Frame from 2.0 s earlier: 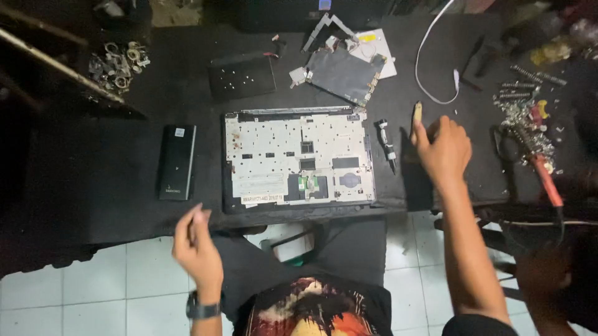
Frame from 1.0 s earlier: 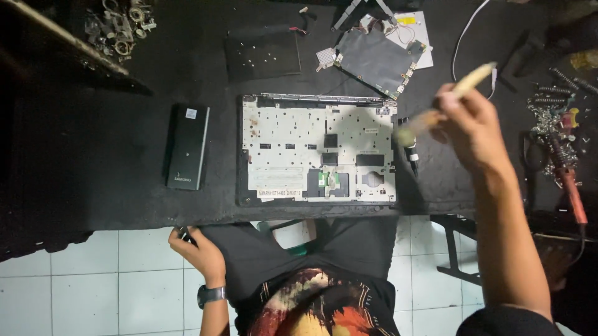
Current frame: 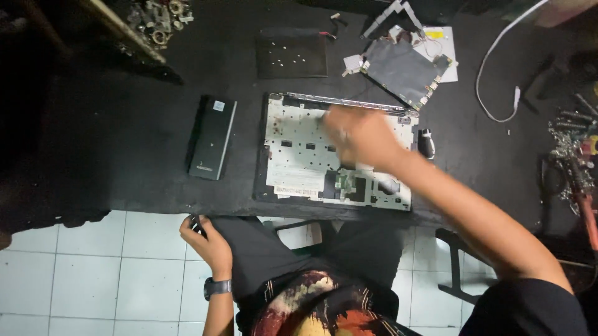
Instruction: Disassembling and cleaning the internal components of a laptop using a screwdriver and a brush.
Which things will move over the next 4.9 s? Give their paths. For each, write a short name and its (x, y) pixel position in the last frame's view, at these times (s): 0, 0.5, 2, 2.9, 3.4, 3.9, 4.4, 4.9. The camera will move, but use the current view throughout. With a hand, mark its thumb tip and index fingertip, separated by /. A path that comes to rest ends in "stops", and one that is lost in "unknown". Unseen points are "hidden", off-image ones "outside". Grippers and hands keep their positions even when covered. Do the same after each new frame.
wooden-handled paintbrush: (340, 133) (282, 180) (393, 112) (371, 107) (429, 108) (432, 155) (452, 209) (424, 192)
right hand: (330, 136)/(329, 130) (292, 183)/(276, 177) (383, 107)/(388, 122) (355, 109)/(356, 105) (414, 113)/(417, 111) (431, 159)/(433, 150) (453, 220)/(446, 198) (417, 194)/(431, 195)

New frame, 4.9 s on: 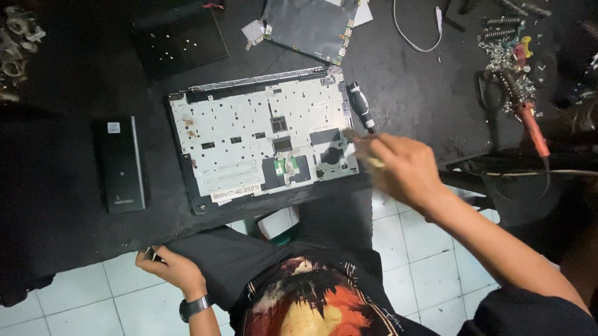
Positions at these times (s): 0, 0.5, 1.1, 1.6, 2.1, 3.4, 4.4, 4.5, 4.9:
wooden-handled paintbrush: (365, 152) (318, 223) (316, 158) (307, 158) (287, 162) (188, 165) (186, 69) (211, 64) (341, 53)
right hand: (359, 156)/(372, 154) (332, 211)/(315, 226) (336, 171)/(328, 168) (318, 166)/(305, 161) (305, 167)/(285, 166) (182, 175)/(181, 170) (189, 83)/(193, 84) (198, 72)/(217, 86) (332, 56)/(343, 68)

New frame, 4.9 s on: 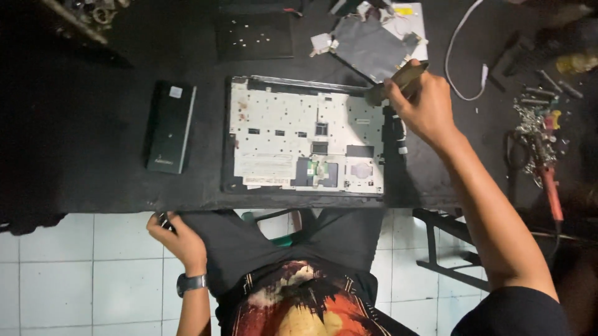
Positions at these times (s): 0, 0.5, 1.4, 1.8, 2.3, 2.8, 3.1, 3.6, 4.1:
wooden-handled paintbrush: (398, 80) (340, 88) (332, 133) (299, 163) (278, 114) (240, 172) (289, 155) (327, 190) (354, 195)
right hand: (389, 81)/(395, 94) (329, 94)/(329, 87) (324, 139)/(318, 138) (297, 174)/(296, 170) (271, 127)/(274, 123) (246, 173)/(234, 169) (287, 160)/(286, 160) (344, 203)/(324, 181) (357, 195)/(342, 184)

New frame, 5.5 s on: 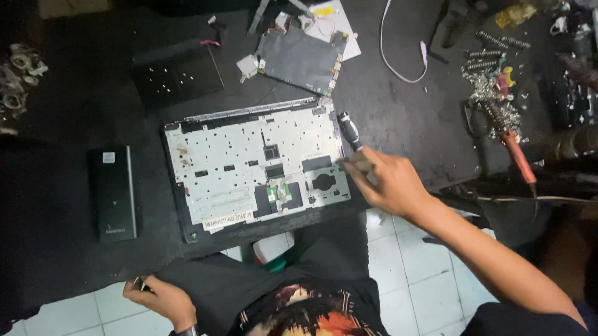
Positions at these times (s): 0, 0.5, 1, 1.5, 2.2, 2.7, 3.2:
wooden-handled paintbrush: (361, 165) (352, 116) (338, 106) (298, 188) (258, 235) (229, 224) (236, 273)
right hand: (347, 171)/(353, 166) (336, 122)/(346, 119) (327, 110)/(335, 106) (299, 185)/(284, 189) (259, 247)/(246, 246) (226, 231)/(215, 232) (233, 284)/(223, 282)

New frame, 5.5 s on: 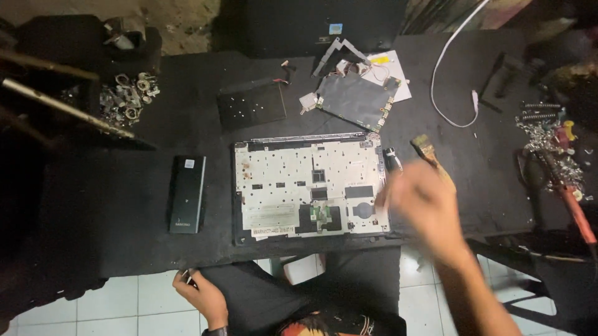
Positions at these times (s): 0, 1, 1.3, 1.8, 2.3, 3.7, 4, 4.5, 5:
laptop motherboard with black backing: (355, 101) (355, 99) (355, 97) (350, 141) (351, 160) (345, 163) stops
left hand: (190, 271)/(187, 270) (192, 270)/(185, 270) (192, 270)/(186, 269) (196, 276)/(189, 280) (327, 182)/(312, 160) (327, 180)/(309, 153) (324, 170)/(316, 152) (361, 132)/(359, 131) (365, 128)/(361, 132)
right hand: (389, 197)/(389, 207) (382, 96)/(402, 80) (390, 92)/(398, 75) (393, 149)/(399, 140) (388, 175)/(385, 180) (376, 148)/(378, 141) (371, 145)/(372, 141) stops

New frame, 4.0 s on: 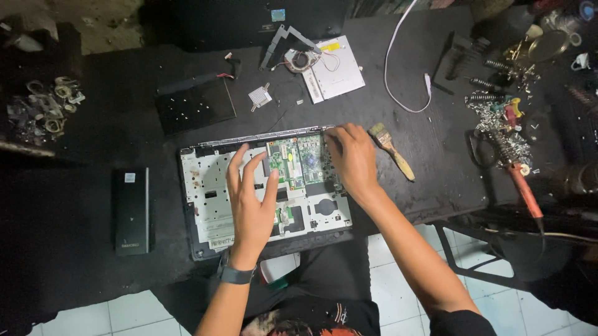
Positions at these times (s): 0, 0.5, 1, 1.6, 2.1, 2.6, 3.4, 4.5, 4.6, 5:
black and silver screwdriver: (351, 166) (351, 166) (351, 166) (351, 166) (351, 166) (351, 166) (351, 166) (186, 98) (139, 84) (106, 67)
left hand: (277, 172)/(267, 154) (317, 126)/(315, 125) (320, 122)/(317, 126) (326, 125)/(313, 128) (319, 114)/(317, 118) (329, 126)/(317, 118) (191, 283)/(194, 281) (153, 287)/(151, 282) (151, 286)/(150, 282) (157, 289)/(161, 285)
right hand: (328, 140)/(327, 135) (327, 141)/(326, 138) (330, 144)/(326, 138) (333, 147)/(325, 140) (336, 152)/(325, 140) (347, 154)/(323, 137) (390, 212)/(389, 199) (226, 104)/(247, 62) (190, 88)/(206, 45) (158, 71)/(147, 26)

